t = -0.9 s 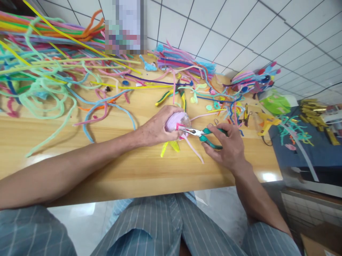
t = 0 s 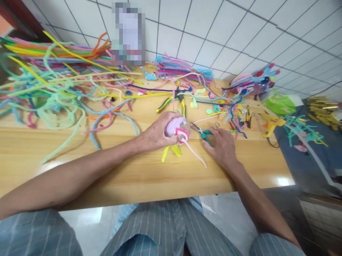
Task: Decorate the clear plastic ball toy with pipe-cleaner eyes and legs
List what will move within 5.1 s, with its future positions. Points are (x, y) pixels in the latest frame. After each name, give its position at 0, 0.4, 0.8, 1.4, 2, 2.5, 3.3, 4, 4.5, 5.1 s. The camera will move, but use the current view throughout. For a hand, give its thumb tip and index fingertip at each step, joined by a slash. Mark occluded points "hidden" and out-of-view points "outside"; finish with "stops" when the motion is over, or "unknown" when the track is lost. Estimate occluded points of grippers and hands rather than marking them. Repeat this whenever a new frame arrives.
teal-handled needle-nose pliers: (204, 134) (210, 134) (218, 134) stops
left hand: (181, 138)/(183, 118) (182, 140)/(181, 117) (181, 137)/(181, 117) (180, 135)/(181, 116) (181, 137)/(181, 116) (179, 134)/(180, 115) (181, 134)/(180, 114) (181, 130)/(181, 114) (178, 131)/(176, 113) (182, 132)/(179, 115)
right hand: (204, 139)/(209, 131) (182, 156)/(185, 163) (189, 141)/(191, 132) (192, 141)/(180, 136) (192, 141)/(180, 140) (192, 139)/(183, 140) (191, 140)/(181, 140) stops

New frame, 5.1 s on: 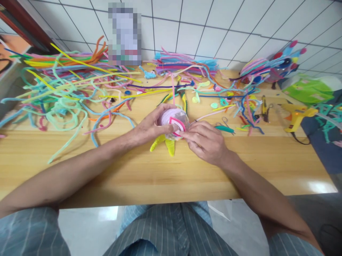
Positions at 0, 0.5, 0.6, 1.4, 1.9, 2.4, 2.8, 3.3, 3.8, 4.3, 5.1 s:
clear plastic ball toy with pipe-cleaner decorations: (175, 123) (175, 122) (176, 122) (175, 123) (178, 122) stops
left hand: (178, 128)/(176, 110) (176, 121)/(179, 108) (172, 113)/(176, 105) (165, 147)/(147, 121) (174, 134)/(167, 112) (181, 121)/(173, 108) (182, 118)/(173, 108) (186, 118)/(178, 104) (186, 118)/(178, 103) (187, 121)/(178, 103) (188, 127)/(179, 106)
right hand: (189, 138)/(176, 135) (188, 138)/(175, 135) (189, 137)/(176, 135) (189, 135)/(176, 132) (188, 134)/(177, 130) (188, 134)/(180, 127) (190, 133)/(180, 127) (193, 131)/(184, 129) (194, 131)/(183, 128) (194, 131)/(182, 129) (188, 118)/(184, 119)

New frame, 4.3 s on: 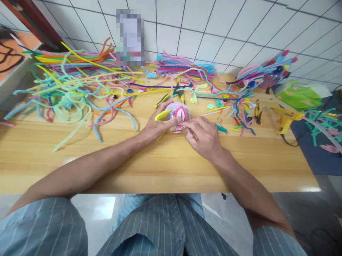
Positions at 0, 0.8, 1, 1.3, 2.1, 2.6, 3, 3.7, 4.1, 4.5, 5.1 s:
left hand: (183, 117)/(176, 102) (184, 124)/(177, 105) (182, 123)/(176, 104) (181, 123)/(176, 105) (181, 123)/(175, 105) (179, 121)/(176, 105) (178, 119)/(175, 105) (181, 120)/(175, 105) (180, 121)/(175, 105) (167, 106)/(178, 108) (181, 118)/(181, 109)
right hand: (189, 128)/(179, 126) (184, 116)/(181, 116) (183, 115)/(179, 114) (185, 116)/(184, 114) (184, 116)/(182, 115) (183, 119)/(179, 115) (183, 119)/(180, 116) (183, 122)/(181, 117) (182, 122)/(180, 116) (184, 122)/(181, 116) (182, 122)/(178, 117)

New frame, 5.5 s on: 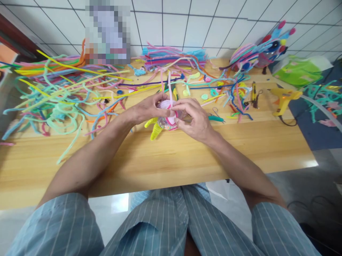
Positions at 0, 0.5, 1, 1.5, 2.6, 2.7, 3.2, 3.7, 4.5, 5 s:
left hand: (174, 115)/(172, 105) (174, 116)/(171, 106) (174, 112)/(166, 103) stops
right hand: (176, 119)/(171, 113) (177, 120)/(172, 113) (183, 120)/(182, 119) stops

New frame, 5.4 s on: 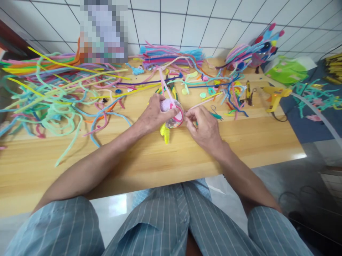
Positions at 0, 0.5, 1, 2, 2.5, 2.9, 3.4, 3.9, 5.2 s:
clear plastic ball toy with pipe-cleaner decorations: (172, 113) (171, 113) (171, 112) (174, 113) (170, 101) (170, 102) stops
yellow hot glue gun: (276, 95) (276, 95) (276, 95) (279, 92) (243, 85) (212, 104) (208, 106) (206, 109) (207, 111)
left hand: (176, 111)/(165, 102) (178, 110)/(166, 102) (175, 109)/(165, 102) (176, 105)/(171, 101) (167, 97)/(162, 92) (167, 99)/(162, 94) (169, 100)/(164, 95) stops
right hand: (189, 118)/(185, 118) (183, 116)/(178, 118) (181, 115)/(175, 111) (264, 100)/(273, 103) (223, 102)/(220, 100) (207, 117)/(201, 114) (204, 120)/(199, 113) stops

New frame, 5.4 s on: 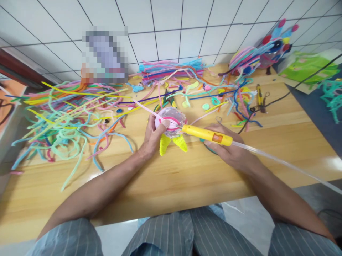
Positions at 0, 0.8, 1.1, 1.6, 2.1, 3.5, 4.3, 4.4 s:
clear plastic ball toy with pipe-cleaner decorations: (170, 122) (171, 126) (172, 126) (164, 127) (161, 132) stops
teal-handled needle-nose pliers: (207, 146) (207, 146) (207, 146) (207, 146) (203, 151) (177, 148) stops
yellow hot glue gun: (208, 135) (296, 105) (298, 108) stops
left hand: (168, 121)/(164, 114) (176, 128)/(166, 114) (173, 126)/(166, 113) (169, 130)/(157, 115) (164, 134)/(155, 121) stops
right hand: (206, 141)/(201, 134) (287, 111)/(288, 111) (274, 124)/(289, 117) (212, 135)/(217, 120) (208, 145)/(206, 134) (190, 146)/(184, 135) stops

